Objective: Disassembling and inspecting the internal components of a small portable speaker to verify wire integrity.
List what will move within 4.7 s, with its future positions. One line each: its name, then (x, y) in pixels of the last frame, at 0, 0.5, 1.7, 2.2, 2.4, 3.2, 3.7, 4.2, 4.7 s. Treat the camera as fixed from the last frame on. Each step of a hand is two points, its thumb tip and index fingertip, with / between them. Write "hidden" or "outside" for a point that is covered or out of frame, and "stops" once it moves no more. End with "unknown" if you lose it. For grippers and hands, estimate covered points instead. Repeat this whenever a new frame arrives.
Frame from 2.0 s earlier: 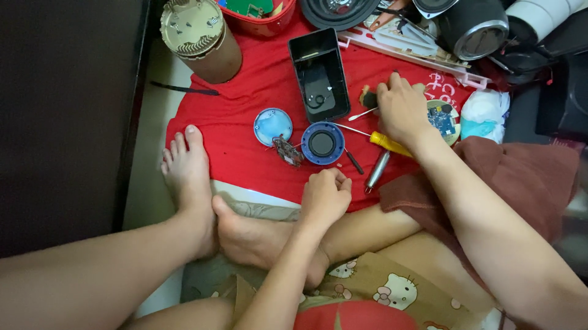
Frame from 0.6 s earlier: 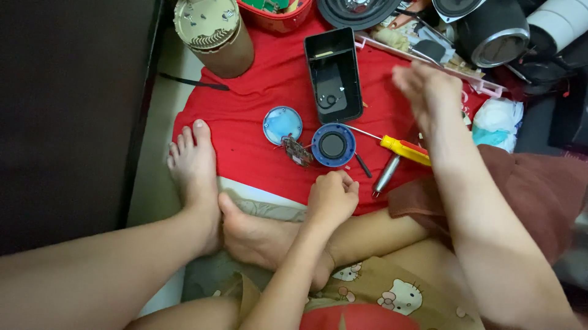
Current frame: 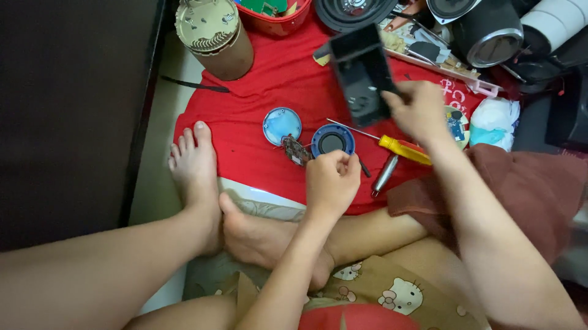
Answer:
black plastic container: (362, 76) (437, 90) (341, 70) stops
round blue speaker cover: (282, 126) (280, 123) (501, 132) (570, 176) (575, 183) outside outside (522, 172) (272, 99)
left hand: (354, 159)/(357, 168) (273, 127)/(260, 118) (470, 93)/(459, 87) (501, 117)/(494, 104) (491, 117)/(485, 113) (530, 143)/(507, 109) (535, 213)/(538, 120) (498, 214)/(495, 114) (300, 110)/(256, 92)
right hand: (388, 96)/(389, 99) (454, 121)/(454, 116) (543, 130)/(524, 128) outside outside outside/(567, 183) (569, 162)/(528, 159) (470, 140)/(440, 129) (413, 140)/(416, 142)

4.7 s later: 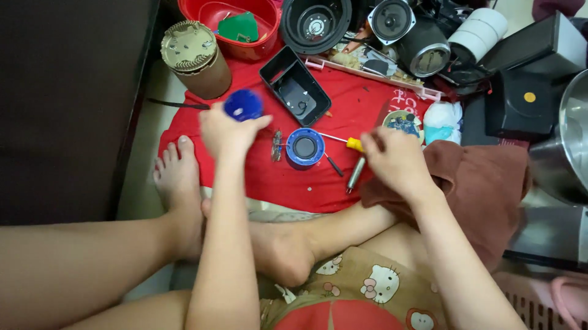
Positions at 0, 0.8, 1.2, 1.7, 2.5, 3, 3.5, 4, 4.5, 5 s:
round blue speaker cover: (243, 106) (239, 128) stops
brown towel: (473, 194) (473, 194) (472, 191) (482, 191) (477, 190) (478, 191) (473, 190) (478, 191) (477, 192) (481, 212)
left hand: (269, 122)/(232, 110) (296, 80)/(291, 92) (439, 139)/(413, 123) (444, 142)/(438, 117) (416, 164)/(401, 161) (413, 167)/(393, 170) (386, 151)/(393, 142) (398, 159)/(393, 153) (392, 160)/(386, 154) (350, 210)/(342, 206)
right hand: (362, 139)/(367, 143) (364, 185)/(374, 196) (404, 147)/(397, 148) (443, 144)/(428, 139) (427, 142)/(413, 146) (414, 148)/(408, 143) (389, 168)/(393, 167) (417, 151)/(413, 157) (398, 165)/(404, 173) (357, 203)/(366, 200)

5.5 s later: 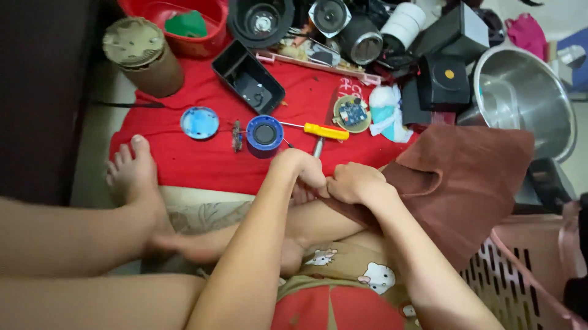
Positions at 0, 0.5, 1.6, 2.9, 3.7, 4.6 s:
brown towel: (457, 186) (438, 190) (421, 182) (418, 188) stops
yellow-handled screwdriver: (312, 129) (312, 129) (312, 129) (312, 129) (313, 145) (304, 126)
left hand: (322, 197)/(308, 199) (316, 196)/(305, 197) (314, 188)/(308, 191) (249, 187)/(237, 182) (277, 162)/(260, 123) (271, 144)/(250, 117)
right hand: (326, 181)/(343, 191) (320, 179)/(333, 191) (324, 156)/(326, 149) (348, 152)/(344, 144) (312, 157)/(325, 154) (297, 158)/(305, 145)

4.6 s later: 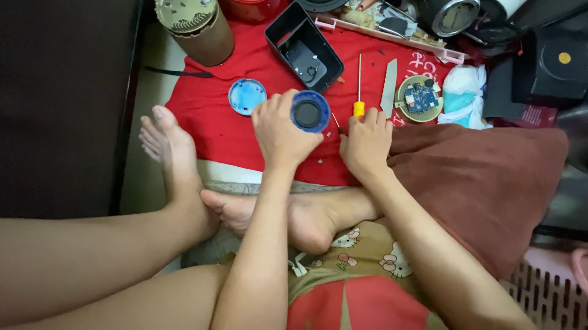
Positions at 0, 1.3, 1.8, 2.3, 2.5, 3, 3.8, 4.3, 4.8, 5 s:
blue portable speaker body: (308, 113) (408, 98) (419, 100) (401, 95) (378, 108) (316, 115) stops
small black screwdriver: (340, 129) hidden hidden hidden hidden (360, 134) (331, 127) hidden hidden hidden
left hand: (320, 128)/(300, 95) (430, 123)/(404, 71) (452, 126)/(424, 74) (436, 124)/(399, 75) (406, 133)/(374, 92) (334, 136)/(304, 105) (331, 133)/(303, 103) (330, 131)/(302, 103) (328, 134)/(302, 103) (327, 135)/(302, 103)
right hand: (344, 140)/(356, 127) (435, 101)/(430, 92) (443, 107)/(444, 101) (437, 98)/(433, 90) (419, 113)/(414, 106) (354, 132)/(354, 131) (330, 131)/(329, 130) (327, 130)/(338, 134) (338, 135)/(337, 136) (338, 137)/(336, 135)

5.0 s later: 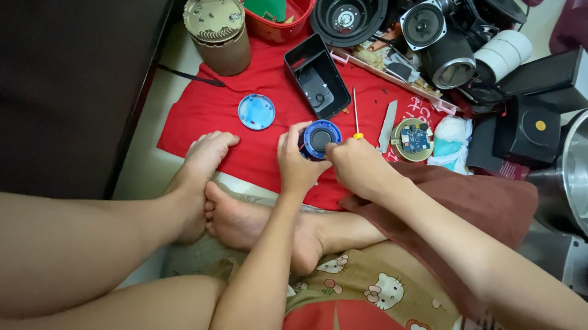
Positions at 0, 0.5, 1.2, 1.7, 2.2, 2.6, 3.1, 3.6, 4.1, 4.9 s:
blue portable speaker body: (321, 140) (320, 139) (320, 139) (317, 141) (308, 142) (307, 145) (320, 143) (321, 140) (323, 139) (322, 145)
left hand: (330, 160)/(312, 126) (332, 153)/(311, 125) (328, 158)/(311, 125) (328, 159)/(309, 127) (316, 169)/(308, 130) (316, 171)/(311, 131) (320, 163)/(316, 128) (322, 161)/(318, 126) (325, 164)/(319, 127) (325, 168)/(317, 126)
right hand: (340, 162)/(339, 161) (330, 158)/(339, 155) (336, 164)/(335, 163) (332, 159)/(333, 164) (323, 154)/(327, 157) (322, 154)/(327, 156) (321, 158)/(335, 158) (322, 153)/(335, 150) (314, 156)/(324, 153) (331, 170)/(341, 162)

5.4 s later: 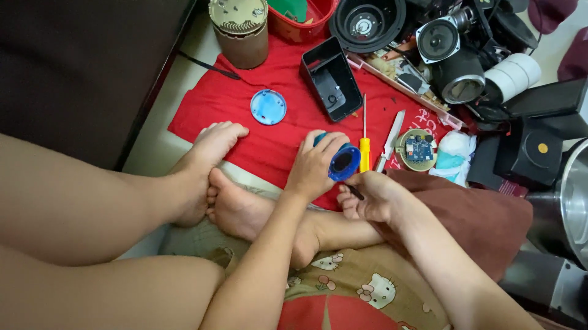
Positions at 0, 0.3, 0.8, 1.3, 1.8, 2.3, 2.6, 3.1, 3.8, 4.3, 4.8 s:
blue portable speaker body: (340, 159) (344, 155) (343, 142) (339, 151) (330, 143) (333, 146) (332, 150) (333, 144) (334, 141) (332, 139) (328, 137)
left hand: (339, 169)/(351, 139) (334, 163)/(357, 137) (338, 158)/(356, 128) (333, 182)/(330, 153) (342, 165)/(324, 131) (337, 171)/(329, 128) (334, 168)/(341, 148) (342, 161)/(346, 158) (340, 155)/(347, 159) (338, 150)/(346, 157) (336, 155)/(339, 160)
right hand: (345, 181)/(341, 187) (347, 178)/(350, 185) (351, 180)/(354, 179) (372, 163)/(365, 155) (342, 154)/(351, 161) (339, 149)/(355, 158) (338, 153)/(353, 167) (341, 150)/(355, 171) (344, 149)/(355, 170) (341, 155)/(352, 166) (346, 161)/(356, 162)

